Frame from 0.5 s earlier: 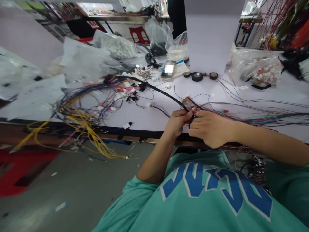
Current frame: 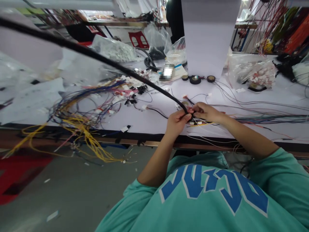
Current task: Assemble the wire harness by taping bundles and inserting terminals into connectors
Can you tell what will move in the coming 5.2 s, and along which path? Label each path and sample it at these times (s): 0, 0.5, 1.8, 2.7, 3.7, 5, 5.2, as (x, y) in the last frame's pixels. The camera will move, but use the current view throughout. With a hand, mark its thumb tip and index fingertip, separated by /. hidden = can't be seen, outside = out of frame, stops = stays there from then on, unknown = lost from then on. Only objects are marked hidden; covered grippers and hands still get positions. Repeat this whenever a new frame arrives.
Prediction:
black-taped wire harness: (186, 111) (188, 111) (188, 118) (191, 115) (194, 118) stops
black tape roll: (190, 117) (194, 125) (194, 135) (198, 120) (198, 131) (210, 124) (205, 120)
left hand: (193, 115)/(193, 113) (193, 113)/(193, 113) (197, 124)/(193, 120) (197, 119)/(195, 117) (204, 124)/(202, 122) stops
right hand: (193, 115)/(191, 113) (198, 119)/(195, 119) (201, 129)/(202, 130) (201, 118)/(196, 119) (207, 124)/(206, 126) (207, 136)/(205, 129) (207, 121)/(202, 119)

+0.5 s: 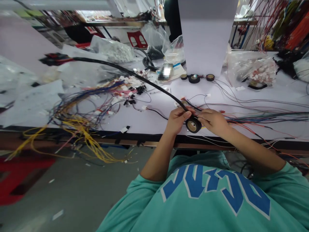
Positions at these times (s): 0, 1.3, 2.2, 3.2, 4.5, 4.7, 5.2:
black-taped wire harness: (187, 111) (187, 118) (190, 115) (194, 118) (193, 116) (194, 118) (197, 116)
black tape roll: (194, 125) (194, 134) (198, 120) (198, 131) (209, 123) (205, 120) (205, 130)
left hand: (192, 112)/(192, 112) (196, 123)/(192, 120) (196, 119)/(194, 116) (203, 124)/(202, 122) (204, 120)/(201, 119) (204, 122)/(201, 120) (205, 119)/(204, 118)
right hand: (197, 118)/(195, 119) (201, 128)/(201, 129) (200, 118)/(195, 118) (206, 124)/(205, 125) (207, 135)/(204, 129) (206, 120)/(202, 118) (204, 119)/(202, 124)

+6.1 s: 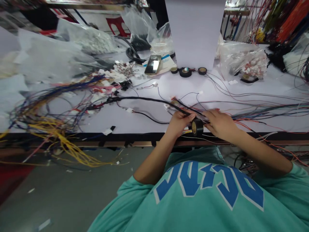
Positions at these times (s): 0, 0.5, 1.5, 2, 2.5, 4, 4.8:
black-taped wire harness: (188, 114) (189, 114) (191, 111) (197, 102) (196, 107) (200, 108) (208, 104)
black tape roll: (197, 127) (203, 116) (207, 114) (200, 117) (200, 121) (208, 121) (205, 112)
left hand: (199, 115)/(196, 116) (199, 117)/(197, 116) (199, 111)/(197, 112) (199, 96)/(198, 98) (207, 109)/(202, 110) (208, 109)/(204, 110) (212, 106)/(211, 108)
right hand: (204, 122)/(199, 115) (203, 119)/(200, 115) (204, 119)/(203, 114) (204, 111)/(202, 113) (205, 115)/(202, 108) (210, 132)/(205, 130) (210, 112)/(208, 111)

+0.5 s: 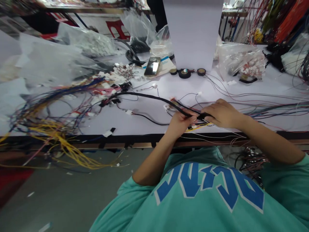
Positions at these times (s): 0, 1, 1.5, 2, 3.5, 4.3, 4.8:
black-taped wire harness: (188, 115) (190, 112) (196, 103) (195, 108) (200, 109) (207, 105) (205, 107)
black tape roll: (203, 117) (207, 115) (199, 118) (200, 122) (207, 122) (204, 113) (206, 122)
left hand: (198, 118)/(197, 117) (198, 112)/(197, 113) (199, 97)/(197, 99) (206, 110)/(201, 111) (207, 110)/(203, 111) (211, 107)/(210, 109) (210, 107)/(209, 101)
right hand: (203, 120)/(200, 116) (204, 120)/(202, 114) (203, 112)/(201, 114) (205, 116)/(202, 109) (210, 133)/(205, 131) (209, 113)/(207, 112) (210, 118)/(208, 113)

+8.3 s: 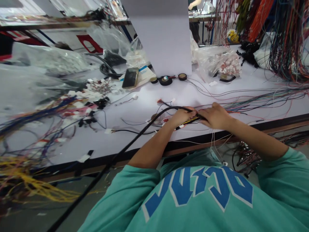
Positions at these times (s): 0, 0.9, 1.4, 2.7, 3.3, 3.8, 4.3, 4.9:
black-taped wire harness: (194, 112) (192, 110) (192, 109) (185, 107) (176, 115) (174, 116) (186, 112) (186, 112)
black tape roll: (205, 118) hidden hidden (223, 90) stops
left hand: (197, 112)/(195, 114) (197, 112)/(198, 113) (194, 110)/(197, 107) (181, 106)/(184, 105) (131, 114)/(129, 114) (125, 133)/(128, 128) (170, 122)/(171, 123) (183, 112)/(185, 113)
right hand: (199, 121)/(199, 116) (200, 110)/(202, 113) (204, 102)/(204, 104) (200, 100)/(198, 97) (195, 111)/(193, 113) (195, 109)/(193, 111) (200, 96)/(200, 96) (211, 87)/(213, 89)

